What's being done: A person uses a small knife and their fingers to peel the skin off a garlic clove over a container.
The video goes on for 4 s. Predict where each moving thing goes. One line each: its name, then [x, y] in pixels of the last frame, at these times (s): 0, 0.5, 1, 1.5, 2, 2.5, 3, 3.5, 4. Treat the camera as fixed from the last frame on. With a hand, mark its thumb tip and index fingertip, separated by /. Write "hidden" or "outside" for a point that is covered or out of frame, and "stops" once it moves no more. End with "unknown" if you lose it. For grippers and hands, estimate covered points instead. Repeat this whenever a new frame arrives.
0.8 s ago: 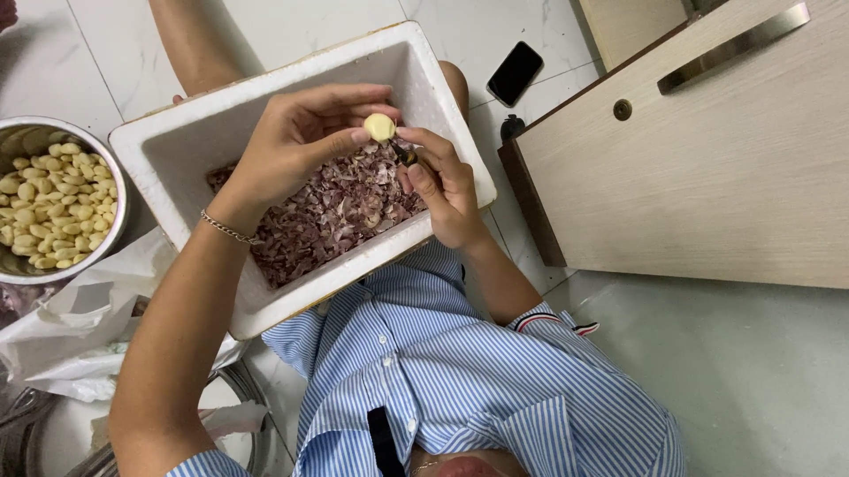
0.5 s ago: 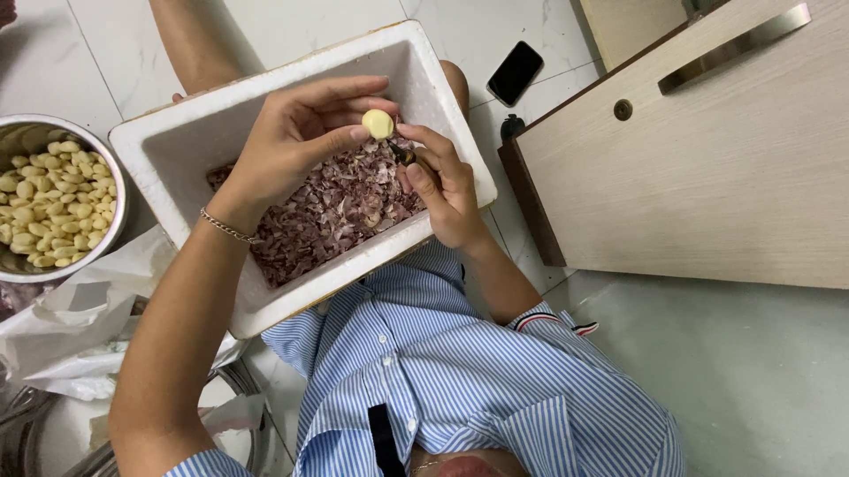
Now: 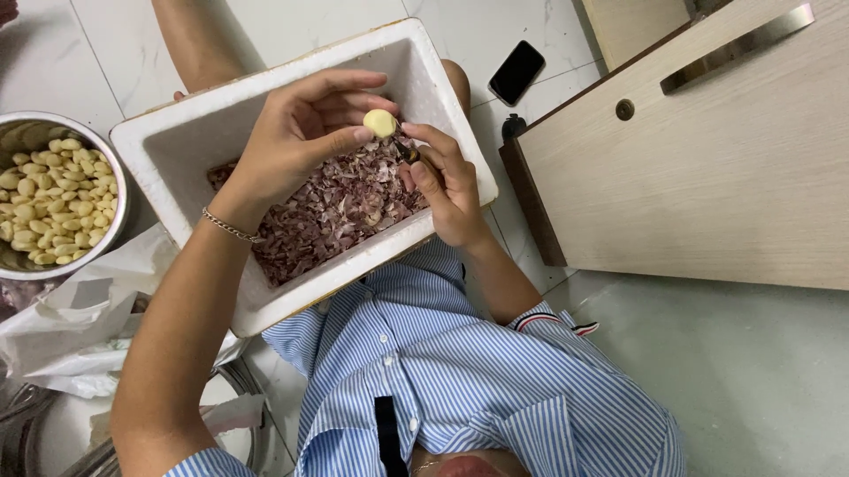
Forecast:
pale yellow garlic clove: [379, 123] [376, 133] stops
left hand: [376, 135]/[384, 79] [373, 132]/[379, 124] [375, 134]/[385, 127] [375, 134]/[384, 134] [377, 131]/[386, 129] stops
right hand: [414, 166]/[408, 131] [411, 170]/[405, 135] [407, 173]/[402, 136] [404, 176]/[394, 145] [404, 176]/[393, 147] [405, 173]/[393, 145] [406, 168]/[392, 143] [408, 166]/[393, 140] [414, 159]/[400, 137]

